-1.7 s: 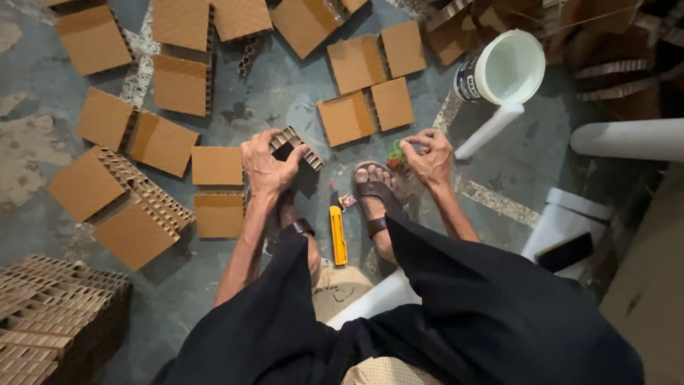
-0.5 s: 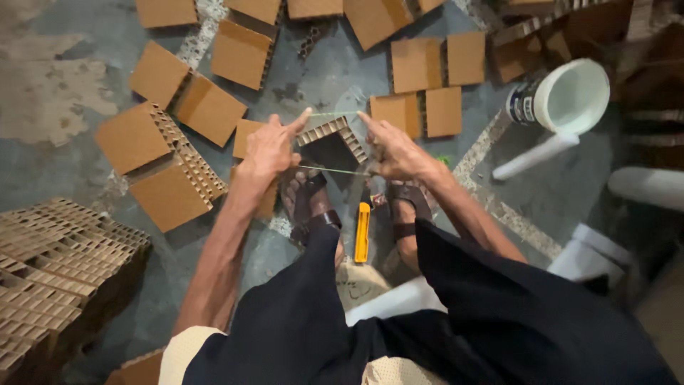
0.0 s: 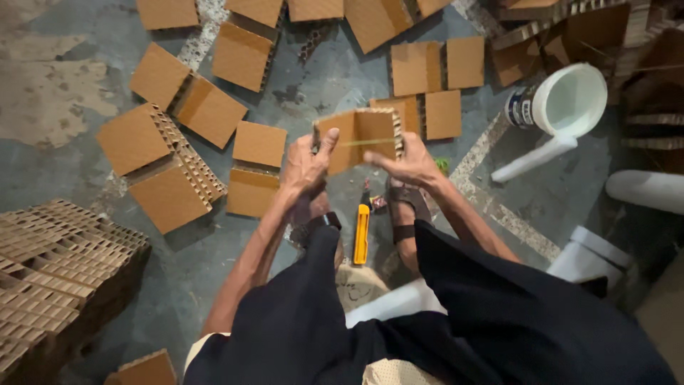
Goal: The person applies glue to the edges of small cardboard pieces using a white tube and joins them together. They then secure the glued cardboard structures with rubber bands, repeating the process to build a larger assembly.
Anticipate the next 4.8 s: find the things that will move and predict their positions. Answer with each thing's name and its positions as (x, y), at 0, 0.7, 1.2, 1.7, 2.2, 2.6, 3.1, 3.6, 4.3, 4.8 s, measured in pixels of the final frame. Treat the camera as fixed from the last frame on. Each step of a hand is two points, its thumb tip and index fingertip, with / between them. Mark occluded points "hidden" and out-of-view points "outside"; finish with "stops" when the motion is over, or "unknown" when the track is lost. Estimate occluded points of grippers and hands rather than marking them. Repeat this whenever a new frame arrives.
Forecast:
taped honeycomb cardboard piece: (423, 114) (423, 114) (423, 114) (408, 118) (402, 158) (365, 132) (357, 143) (363, 143) stops
left hand: (334, 138)/(323, 154) (341, 149)/(322, 124) (343, 171)/(327, 142) (360, 169)/(346, 146) (352, 172)/(353, 120) (343, 146)/(336, 133) (367, 157)/(340, 133) (375, 161)/(344, 118) (374, 160)/(339, 107) (377, 159)/(341, 107)
right hand: (372, 163)/(373, 147) (363, 151)/(363, 144) outside (430, 123)/(458, 107) (430, 166)/(427, 139) (381, 160)/(388, 134) (375, 177)/(369, 140) (409, 163)/(391, 138) (453, 145)/(452, 139) (404, 150)/(403, 138)

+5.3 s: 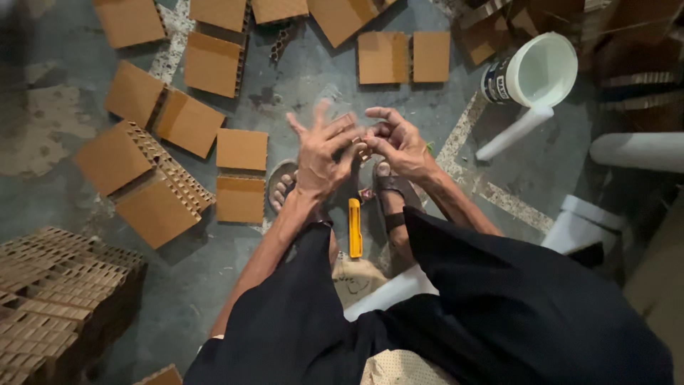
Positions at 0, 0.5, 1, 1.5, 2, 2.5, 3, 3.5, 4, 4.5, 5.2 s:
taped honeycomb cardboard piece: (343, 130) (340, 129) (340, 129) (340, 129) (335, 129) (366, 117) (354, 117) (378, 127) hidden hidden hidden
taped honeycomb cardboard piece: (403, 58) (403, 58) (403, 58) (403, 58) (403, 58) (403, 58) (403, 58) (403, 58) (403, 58) (387, 94) (337, 107)
pink rubber band: (361, 139) (359, 129) (335, 132) (327, 96) (331, 158) (353, 121) (348, 133) hidden hidden hidden hidden
left hand: (356, 150)/(362, 133) (337, 140)/(332, 139) (321, 132)/(320, 123) (290, 137)/(286, 102) (312, 146)/(303, 132) (331, 139)/(328, 126) (337, 136)/(329, 128) (331, 153)/(311, 127) (336, 162)/(299, 132) (352, 130)/(346, 82) (314, 114)/(310, 94)
right hand: (371, 141)/(369, 117) (375, 125)/(377, 110) (361, 142)/(348, 128) (359, 166)/(363, 87) (358, 167)/(353, 131) (372, 126)/(374, 126) (363, 129)/(369, 127) (407, 118)/(412, 114) (440, 76)/(435, 18) (420, 97)/(418, 81) (352, 136)/(353, 101)

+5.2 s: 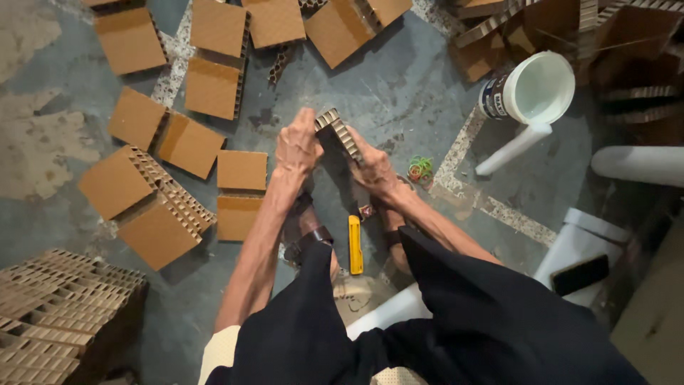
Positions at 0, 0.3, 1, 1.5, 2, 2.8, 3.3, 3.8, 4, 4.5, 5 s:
taped honeycomb cardboard piece: (337, 128) (334, 122) (334, 124) (335, 122) (328, 121) (346, 119) (350, 140) hidden hidden hidden hidden
taped honeycomb cardboard piece: (356, 24) (356, 24) (356, 24) (356, 24) (356, 24) (356, 24) (356, 24) (356, 24) (356, 24) (363, 15) (366, 109)
green rubber band: hidden hidden hidden (403, 155) (351, 148) (350, 146) (350, 155) hidden hidden hidden hidden
left hand: (313, 134)/(310, 114) (343, 133)/(305, 95) (345, 133)/(313, 97) (343, 128)/(307, 84) (334, 155)/(337, 146) (327, 137)/(319, 130) (337, 153)/(328, 145) (327, 162)/(315, 144) (328, 168)/(319, 152) (331, 156)/(317, 128) (331, 135)/(319, 125)
right hand: (351, 157)/(352, 124) (372, 159)/(362, 133) (419, 173)/(419, 166) (411, 155)/(412, 150) (370, 146)/(364, 134) (365, 152)/(366, 122) (354, 156)/(361, 149) (450, 14)/(452, 2) outside (390, 39)/(398, 19) (404, 135)/(403, 117)

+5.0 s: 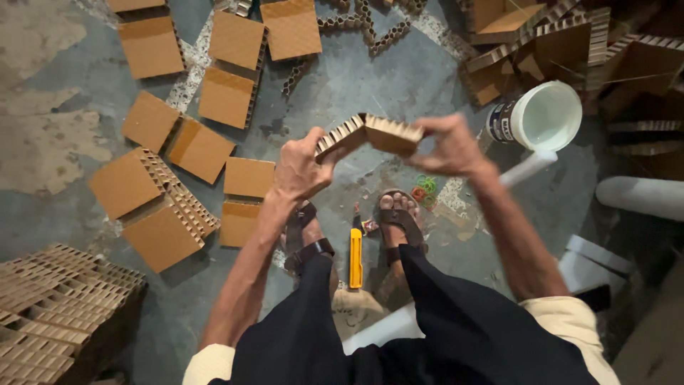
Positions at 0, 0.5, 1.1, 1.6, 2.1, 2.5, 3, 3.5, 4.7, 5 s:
taped honeycomb cardboard piece: (369, 133) (341, 144) (337, 145) (339, 142) (340, 147) (338, 149) (336, 150) (336, 150) (354, 152) (353, 157)
yellow-green rubber band: hidden hidden hidden hidden hidden (418, 183) (382, 172) (349, 184) (352, 175) (352, 178)
left hand: (334, 153)/(323, 143) (345, 151)/(316, 140) (344, 151)/(310, 134) (347, 151)/(313, 132) (345, 152)/(313, 134) (346, 153)/(313, 135) (349, 166)/(316, 132) (335, 182)/(336, 176) (347, 172)/(323, 148) (338, 170)/(319, 153)
right hand: (405, 156)/(405, 138) (352, 170)/(356, 152) (362, 143)/(343, 130) (405, 150)/(394, 131) (420, 189)/(421, 180) (426, 188)/(424, 179) (379, 176)/(389, 161) (366, 186)/(370, 179) (360, 169)/(365, 161) (359, 171)/(369, 166)

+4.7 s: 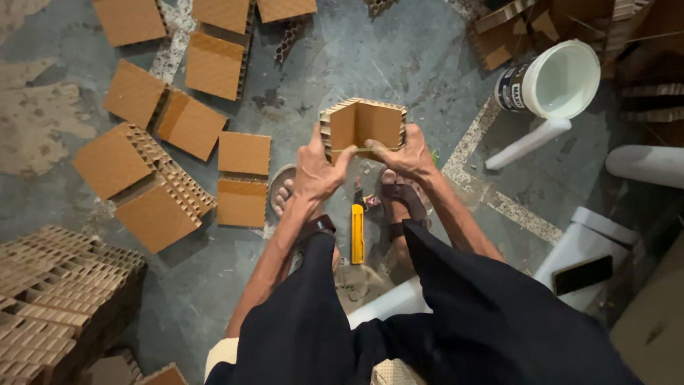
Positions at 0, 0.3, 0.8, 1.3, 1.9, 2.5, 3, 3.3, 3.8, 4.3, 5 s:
taped honeycomb cardboard piece: (362, 126) (361, 131) (501, 28) hidden hidden hidden hidden hidden hidden hidden hidden
taped honeycomb cardboard piece: (218, 42) (218, 42) (218, 42) (287, 44) (340, 129) (336, 125) (338, 126) (335, 127) (334, 125) (334, 125) (355, 127)
yellow-green rubber band: hidden hidden hidden hidden hidden hidden hidden hidden (363, 148) (324, 160) (355, 154)
left hand: (354, 147)/(329, 122) (345, 146)/(325, 126) (241, 89)/(180, 58) (259, 105)/(253, 79) (321, 132)/(323, 110) (345, 129)/(324, 114) (345, 132)/(323, 117) (342, 133)/(321, 117) (364, 150)/(349, 125) (281, 151)/(301, 107) (348, 154)/(330, 122)
right hand: (368, 144)/(373, 135) (367, 147)/(378, 141) (475, 87)/(479, 69) (363, 107)/(352, 57) (347, 158)/(348, 125) (359, 128)/(345, 119) (414, 136)/(418, 132) (422, 144)/(428, 139) (372, 142)/(373, 139) (375, 158)/(362, 122) (362, 139)/(370, 119)

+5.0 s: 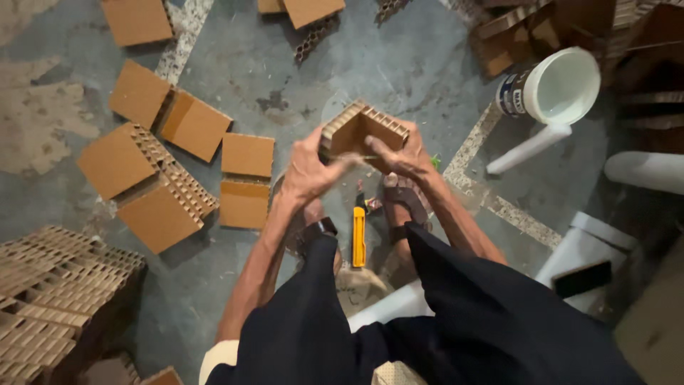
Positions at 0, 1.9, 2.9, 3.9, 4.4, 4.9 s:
taped honeycomb cardboard piece: (364, 133) (511, 0) hidden hidden hidden hidden
taped honeycomb cardboard piece: (313, 11) (313, 11) (348, 110) (352, 108) (350, 116) (346, 117)
left hand: (355, 159)/(338, 126) (302, 45)/(279, 39) (328, 125)/(319, 117) (350, 123)/(327, 106) stops
right hand: (368, 144)/(376, 124) (499, 80)/(478, 76) (364, 128)/(364, 113) (370, 121)/(356, 105) (438, 163)/(438, 157) (443, 159)/(443, 157)

